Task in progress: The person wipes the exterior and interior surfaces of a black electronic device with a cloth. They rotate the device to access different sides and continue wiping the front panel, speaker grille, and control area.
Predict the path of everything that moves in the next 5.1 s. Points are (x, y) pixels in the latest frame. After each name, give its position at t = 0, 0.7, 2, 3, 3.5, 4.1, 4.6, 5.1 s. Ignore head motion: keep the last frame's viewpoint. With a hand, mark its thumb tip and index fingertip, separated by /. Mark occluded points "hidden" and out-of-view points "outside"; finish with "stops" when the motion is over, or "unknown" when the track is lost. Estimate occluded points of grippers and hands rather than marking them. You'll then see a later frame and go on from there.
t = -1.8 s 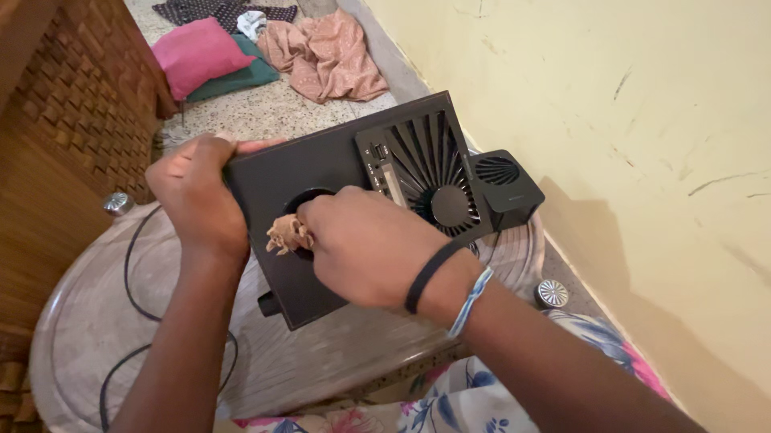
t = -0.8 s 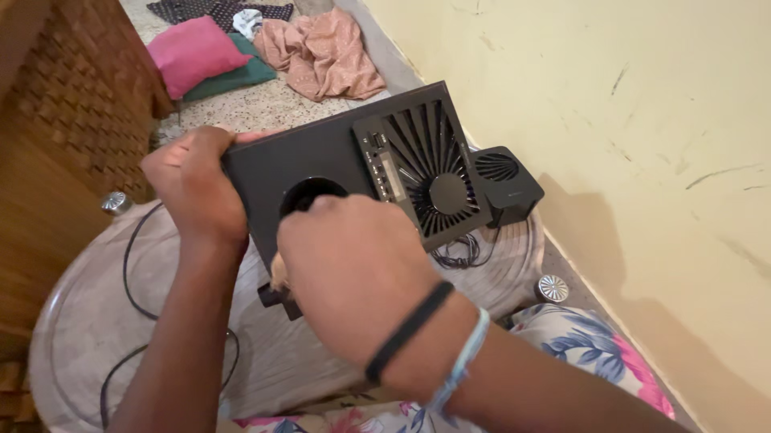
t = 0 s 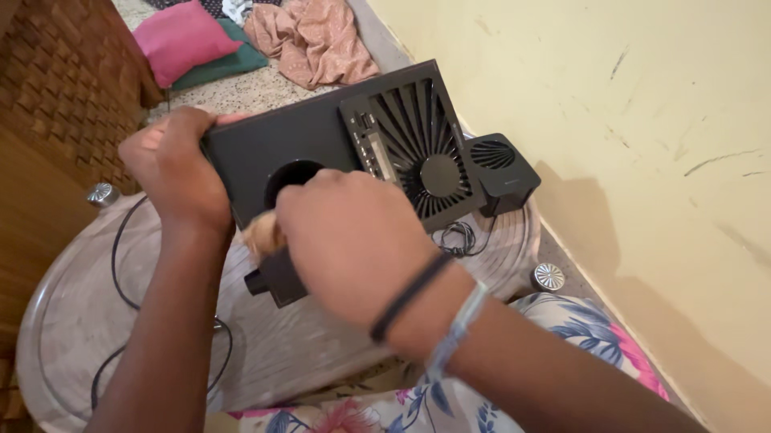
large black subwoofer speaker: (341, 166) (339, 163) (330, 156) (325, 166) (324, 171) (332, 168) (331, 172) (332, 175)
tan cleaning cloth: (263, 235) (255, 231) (317, 220) (413, 126) (369, 166) (377, 112) (377, 99) (362, 115)
left hand: (198, 111)/(218, 139) (192, 112)/(215, 141) (172, 91)/(197, 102) (167, 99)/(194, 107) (167, 102)/(192, 110) (172, 102)/(197, 108) (171, 112)/(198, 108) (173, 110)/(201, 109)
right hand: (297, 228)/(301, 227) (296, 235)/(301, 229) (334, 243)/(338, 212) (427, 148)/(426, 117) (418, 190)/(390, 157) (427, 137)/(399, 108) (419, 126)/(394, 100) (418, 133)/(387, 111)

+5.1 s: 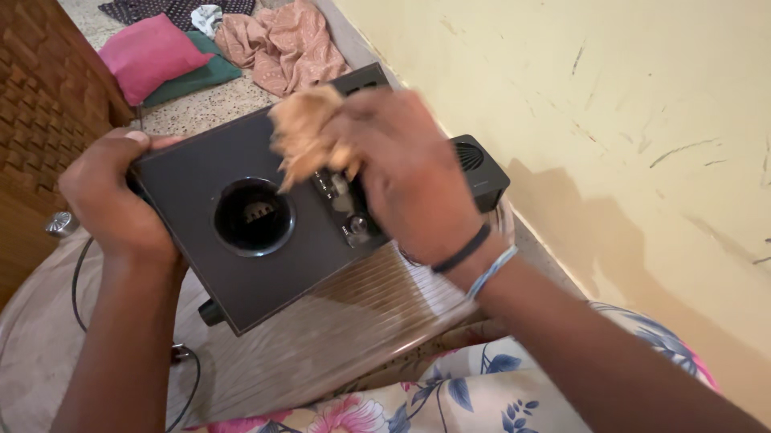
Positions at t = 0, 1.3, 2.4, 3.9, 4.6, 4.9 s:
large black subwoofer speaker: (298, 192) (296, 199) (288, 228) (309, 243) (311, 258) (313, 268)
tan cleaning cloth: (310, 135) (352, 113) (314, 154) hidden (398, 134) (398, 144)
left hand: (122, 140)/(153, 136) (123, 137)/(148, 154) (122, 132)/(164, 141) (157, 160)/(210, 171) (118, 158)/(186, 179) (97, 118)/(149, 155)
right hand: (370, 149)/(334, 129) (399, 128)/(364, 107) (373, 166)/(337, 137) (418, 172)/(406, 180) (420, 127)/(387, 151) (408, 150)/(387, 167)

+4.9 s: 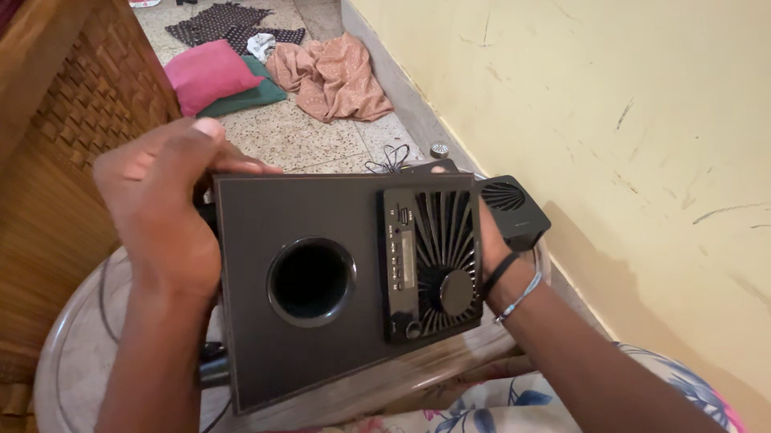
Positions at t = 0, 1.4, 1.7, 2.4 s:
large black subwoofer speaker: (355, 279) (280, 239) (276, 221) (323, 233)
tan cleaning cloth: (438, 170) (441, 181) (444, 190) (469, 156)
left hand: (204, 132)/(236, 166) (85, 169)/(150, 201) (93, 180)/(116, 216) (211, 217)/(229, 227)
right hand: (447, 176)/(425, 190) (423, 184)/(432, 209) (407, 193)/(437, 212) (422, 172)/(431, 172)

